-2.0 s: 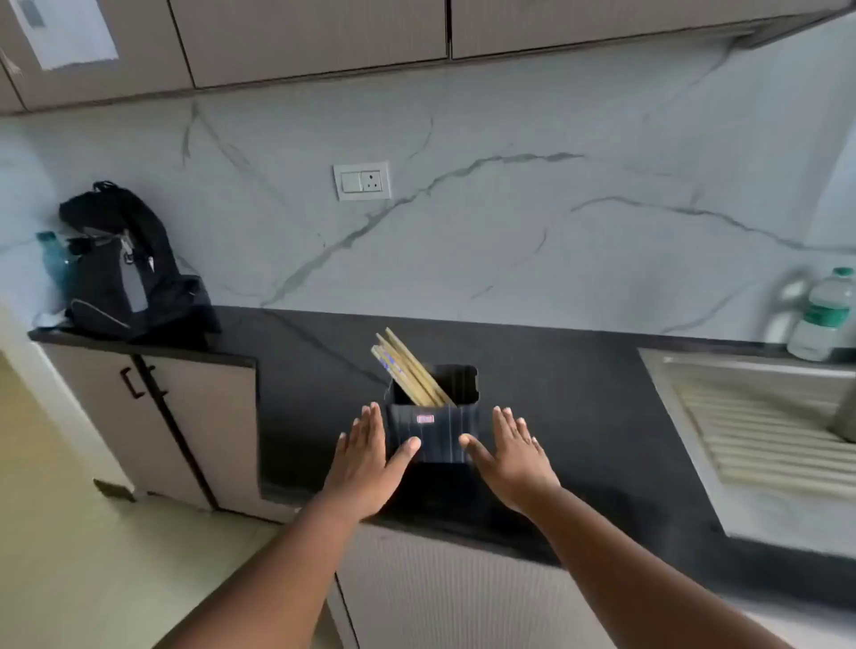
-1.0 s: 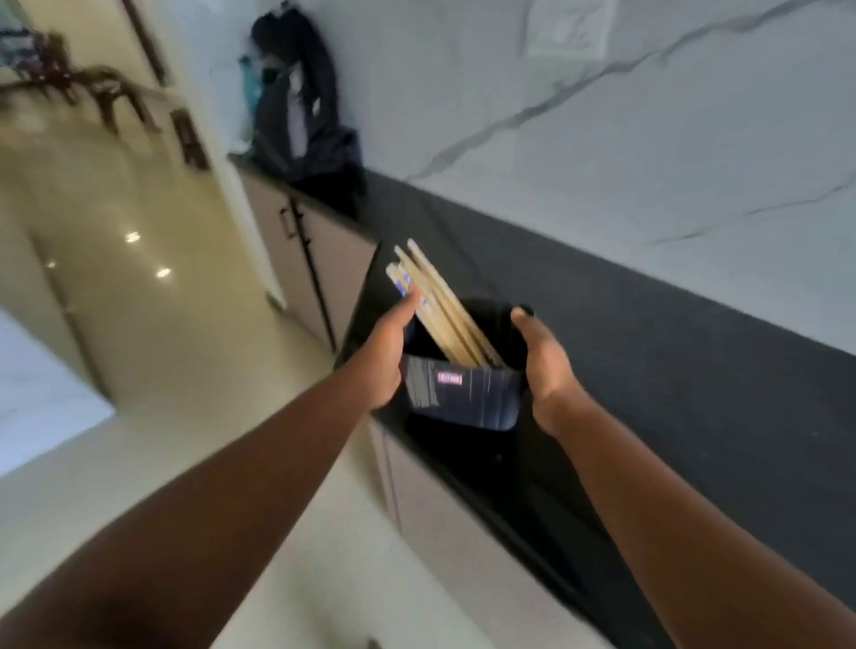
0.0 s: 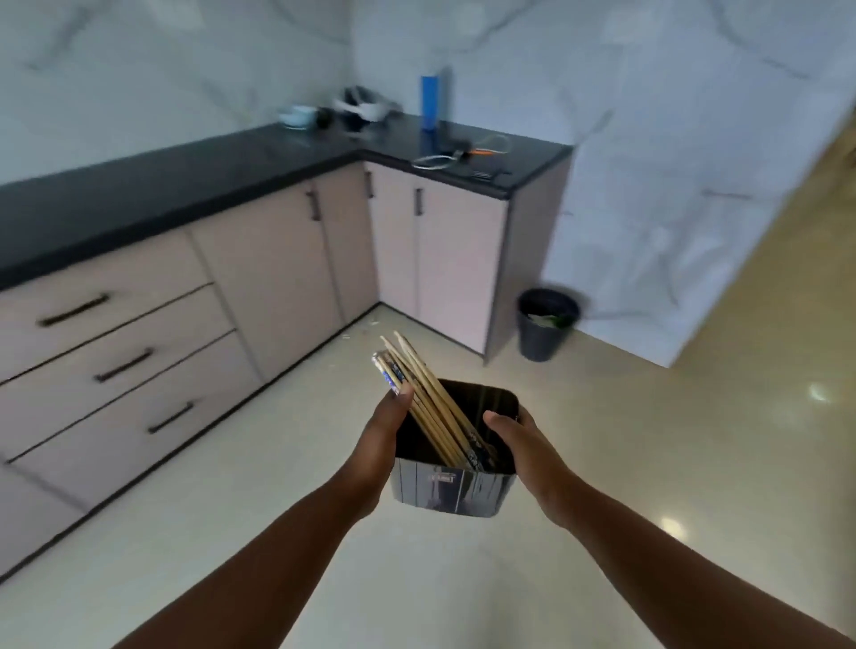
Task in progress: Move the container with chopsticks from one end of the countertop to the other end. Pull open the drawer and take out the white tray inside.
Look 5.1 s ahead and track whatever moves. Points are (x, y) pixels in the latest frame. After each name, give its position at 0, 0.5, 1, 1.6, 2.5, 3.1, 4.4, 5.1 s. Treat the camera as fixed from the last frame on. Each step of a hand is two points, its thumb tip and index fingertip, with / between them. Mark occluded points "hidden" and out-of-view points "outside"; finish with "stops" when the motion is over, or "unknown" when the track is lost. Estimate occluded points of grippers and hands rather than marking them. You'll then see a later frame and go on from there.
dark ribbed plastic container: (453, 452) (179, 398) (126, 295) (58, 237) outside outside stops
kitchen drawer with black handle: (83, 305) (83, 305) (83, 305) (83, 305) hidden hidden (95, 333) (110, 330)
left hand: (408, 388)/(437, 394) (81, 357)/(133, 360) (42, 257)/(72, 272) outside/(12, 211) outside outside outside outside
right hand: (486, 417)/(484, 405) (189, 353)/(190, 350) (124, 255)/(125, 255) (57, 202)/(58, 205) outside/(2, 178) outside/(13, 161) (77, 309)/(74, 315) (116, 361)/(104, 352)

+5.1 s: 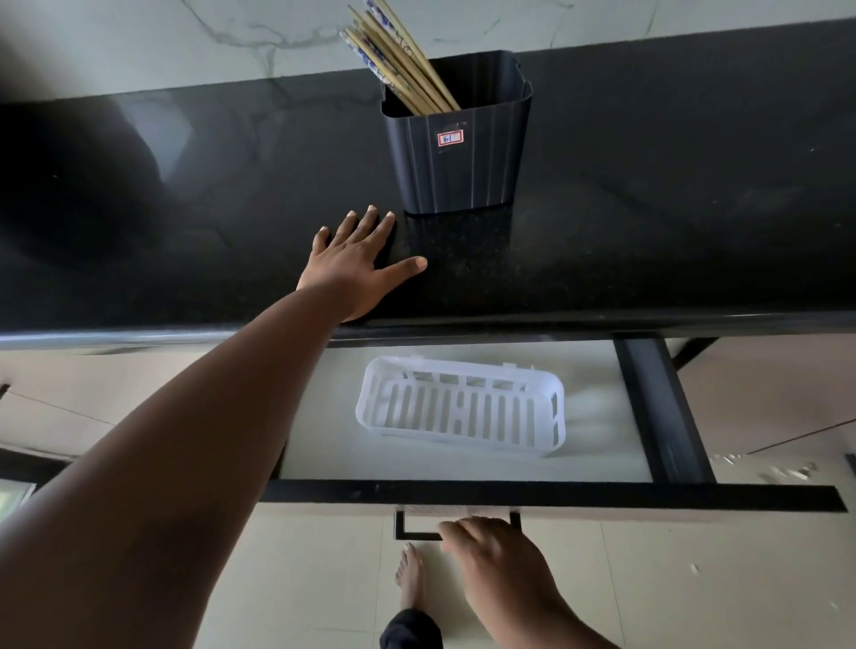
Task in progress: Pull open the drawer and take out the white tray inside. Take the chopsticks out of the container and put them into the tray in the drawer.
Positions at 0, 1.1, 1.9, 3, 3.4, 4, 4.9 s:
dark ribbed plastic container: (457, 136) (457, 136) (457, 136) (414, 159) (341, 134) stops
kitchen drawer with black handle: (475, 435) (374, 366) stops
white slotted plastic tray: (461, 405) (464, 449) (442, 437) (416, 400) stops
left hand: (419, 260)/(389, 211) (371, 412)/(339, 383) (366, 367)/(379, 390) (350, 120)/(395, 146) (370, 198)/(318, 151) (366, 284)/(337, 227) (366, 281)/(332, 226)
right hand: (450, 616)/(444, 578) (536, 489)/(533, 501) (524, 376)/(543, 399) (488, 128)/(517, 151) (367, 137)/(377, 113) (338, 120)/(362, 118) outside

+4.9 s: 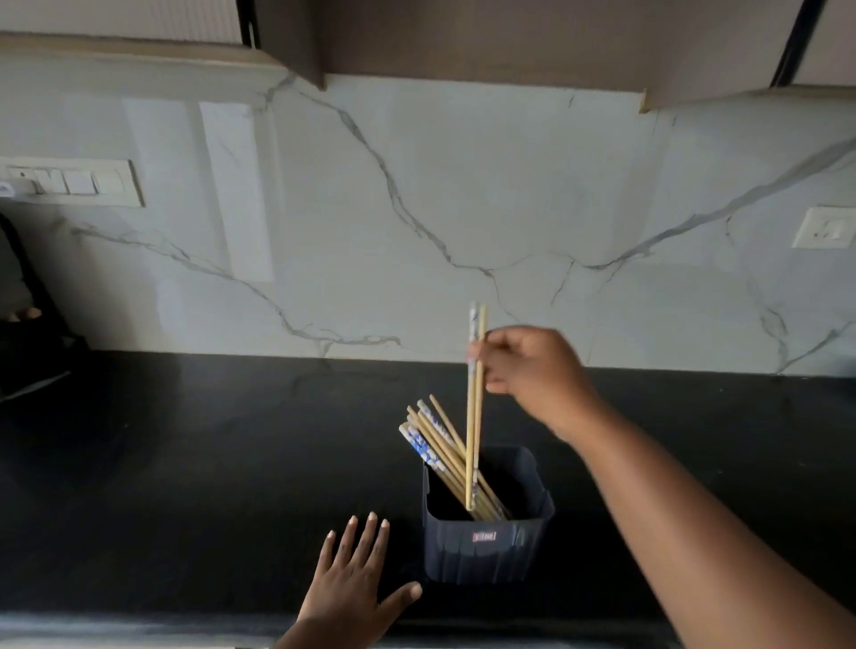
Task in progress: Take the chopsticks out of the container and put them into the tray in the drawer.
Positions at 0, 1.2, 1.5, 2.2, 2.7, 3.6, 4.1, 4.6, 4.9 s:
pair of blue-patterned wooden chopsticks: (475, 405) (447, 398) (448, 427) (447, 459) outside outside hidden hidden hidden
left hand: (418, 575)/(383, 510) (447, 335)/(448, 317) (464, 376)/(461, 371) (452, 414)/(450, 416) (402, 546)/(380, 493) (404, 559)/(383, 504) stops
right hand: (471, 344)/(469, 361) (470, 309)/(464, 314) (444, 328)/(444, 327) (444, 496)/(447, 486) outside outside (459, 498)/(454, 495) (438, 443)/(447, 440) (452, 420)/(457, 430)

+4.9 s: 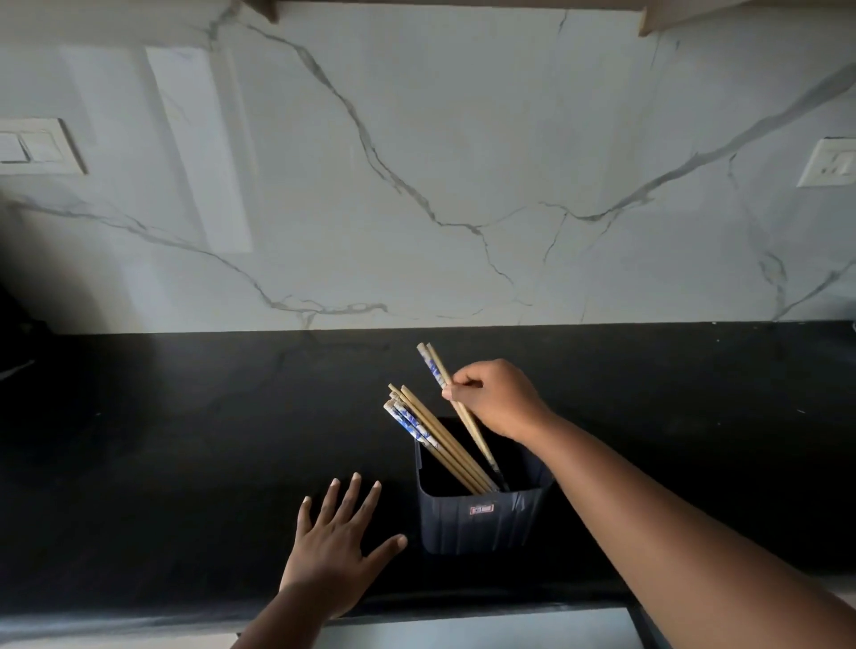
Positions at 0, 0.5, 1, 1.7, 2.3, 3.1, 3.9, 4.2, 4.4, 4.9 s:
pair of blue-patterned wooden chopsticks: (461, 412) (507, 319) (461, 403) (460, 398) (456, 400) outside outside outside outside outside
left hand: (399, 536)/(372, 474) (383, 423)/(380, 374) (450, 411)/(478, 406) (471, 348)/(472, 344) (457, 346)/(454, 347) (398, 534)/(368, 485) stops
right hand: (443, 390)/(449, 401) (505, 248)/(497, 256) (450, 294)/(441, 305) (455, 299)/(455, 294) (453, 379)/(452, 369) outside outside outside outside (449, 437)/(442, 434)

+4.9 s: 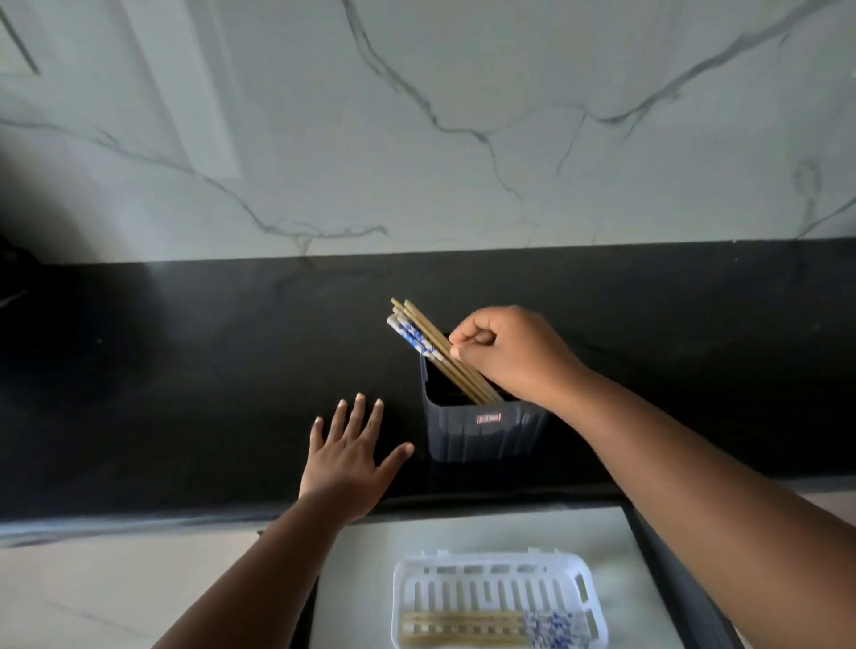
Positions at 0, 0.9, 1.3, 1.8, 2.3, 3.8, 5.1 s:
pair of blue-patterned wooden chopsticks: hidden hidden (451, 345) (506, 240) (476, 262) (465, 335) (499, 591)
left hand: (406, 444)/(375, 396) (405, 443)/(372, 392) (406, 444)/(374, 392) (379, 365)/(362, 342) (466, 286)/(472, 269) (470, 345)/(480, 328) (391, 433)/(362, 393)
right hand: (456, 348)/(449, 345) (446, 352)/(456, 356) (450, 349)/(460, 357) (504, 204)/(499, 211) (486, 193)/(482, 195) (470, 405)/(476, 391) (558, 599)/(540, 595)

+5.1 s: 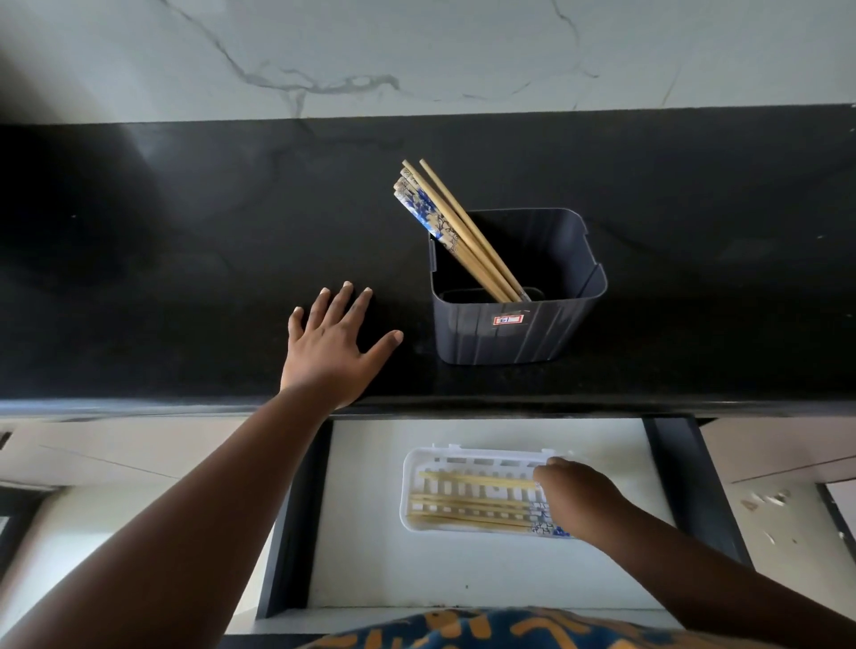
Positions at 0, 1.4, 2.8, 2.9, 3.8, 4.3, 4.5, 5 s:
pair of blue-patterned wooden chopsticks: (503, 483) hidden hidden hidden hidden (500, 514) stops
pair of blue-patterned wooden chopsticks: hidden (464, 237) outside outside (528, 23) (499, 192) (498, 301) (492, 482)
left hand: (395, 330)/(365, 285) (395, 333)/(361, 280) outside outside outside/(579, 15) (514, 200)/(523, 204) (443, 206)/(460, 223) (407, 341)/(376, 293)
right hand: (562, 495)/(544, 489) (455, 256)/(469, 237) outside unknown

